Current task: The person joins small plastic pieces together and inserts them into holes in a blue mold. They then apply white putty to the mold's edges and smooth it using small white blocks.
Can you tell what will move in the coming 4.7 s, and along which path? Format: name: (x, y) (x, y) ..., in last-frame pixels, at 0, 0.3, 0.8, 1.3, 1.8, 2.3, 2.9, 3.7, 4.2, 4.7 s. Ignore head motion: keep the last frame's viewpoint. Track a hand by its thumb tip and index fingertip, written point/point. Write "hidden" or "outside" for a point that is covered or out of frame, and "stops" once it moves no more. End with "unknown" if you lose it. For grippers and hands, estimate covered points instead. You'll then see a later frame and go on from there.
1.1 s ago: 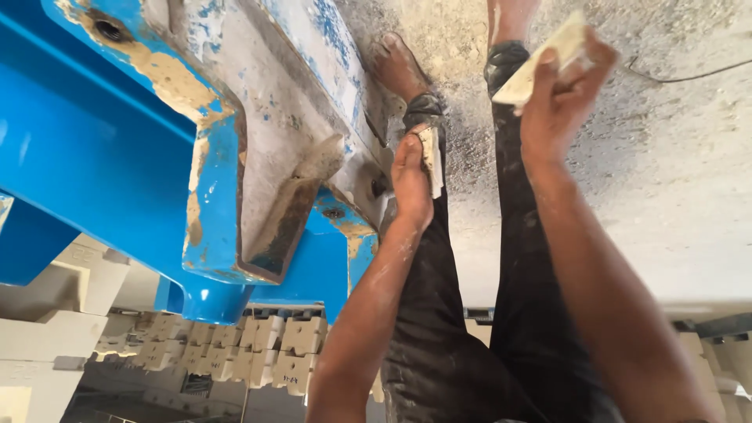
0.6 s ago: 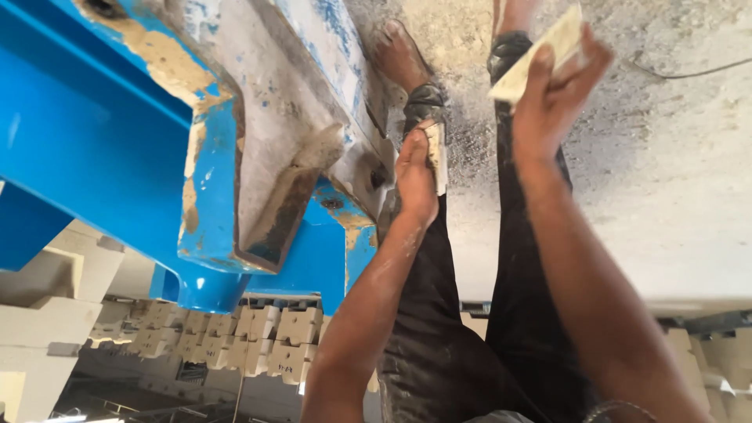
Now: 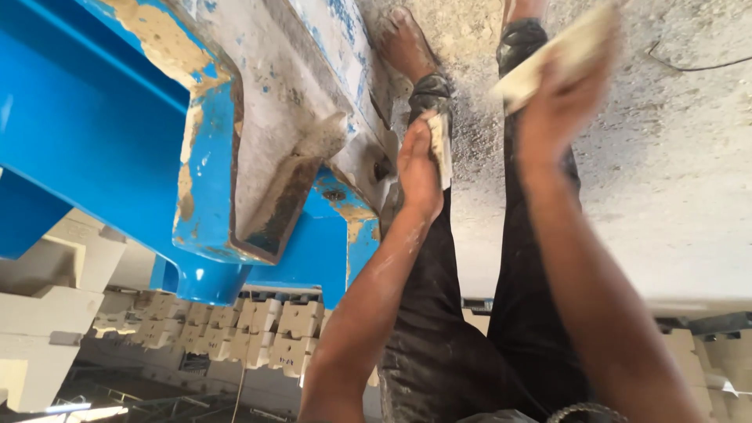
small white speckled block: (439, 148) (434, 152) (425, 153) (419, 137) (418, 158) (373, 146) (386, 133) (408, 132) (421, 160) (330, 271)
small cream wedge block: (557, 56) (511, 80) (474, 127) (504, 116) (475, 148) (495, 141) (494, 143) (489, 122) (459, 163) (459, 151)
left hand: (422, 127)/(432, 114) (414, 131)/(427, 118) (410, 130)/(421, 117) (420, 136)/(418, 119) (413, 155)/(395, 134) (368, 143)/(333, 119) (391, 137)/(356, 115) (420, 134)/(383, 105) (430, 168)/(401, 134) (341, 274)/(327, 250)
right hand: (538, 61)/(592, 30) (511, 76)/(546, 45) (478, 119)/(473, 92) (522, 95)/(492, 88) (498, 126)/(475, 113) (514, 123)/(499, 110) (513, 129)/(497, 123) (513, 108)/(504, 97) (461, 138)/(453, 129) (444, 156)/(445, 122)

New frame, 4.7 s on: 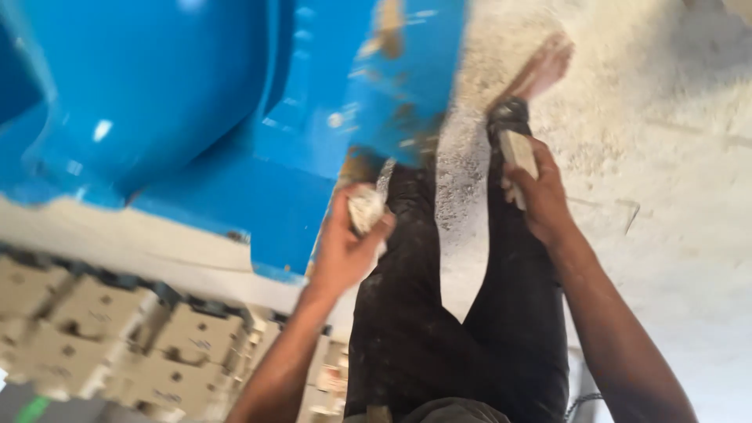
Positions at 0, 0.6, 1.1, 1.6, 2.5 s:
small white speckled block: (365, 210) (360, 153) (355, 162) (329, 165) (329, 165)
small cream wedge block: (518, 162) (491, 160) (492, 148) (609, 141) outside
left hand: (391, 217)/(372, 188) (354, 161)/(353, 144) (344, 176)/(342, 153) (643, 152)/(598, 71) outside
right hand: (511, 159)/(513, 135) (482, 173)/(490, 152) (489, 170)/(490, 146) (608, 116)/(590, 130) outside

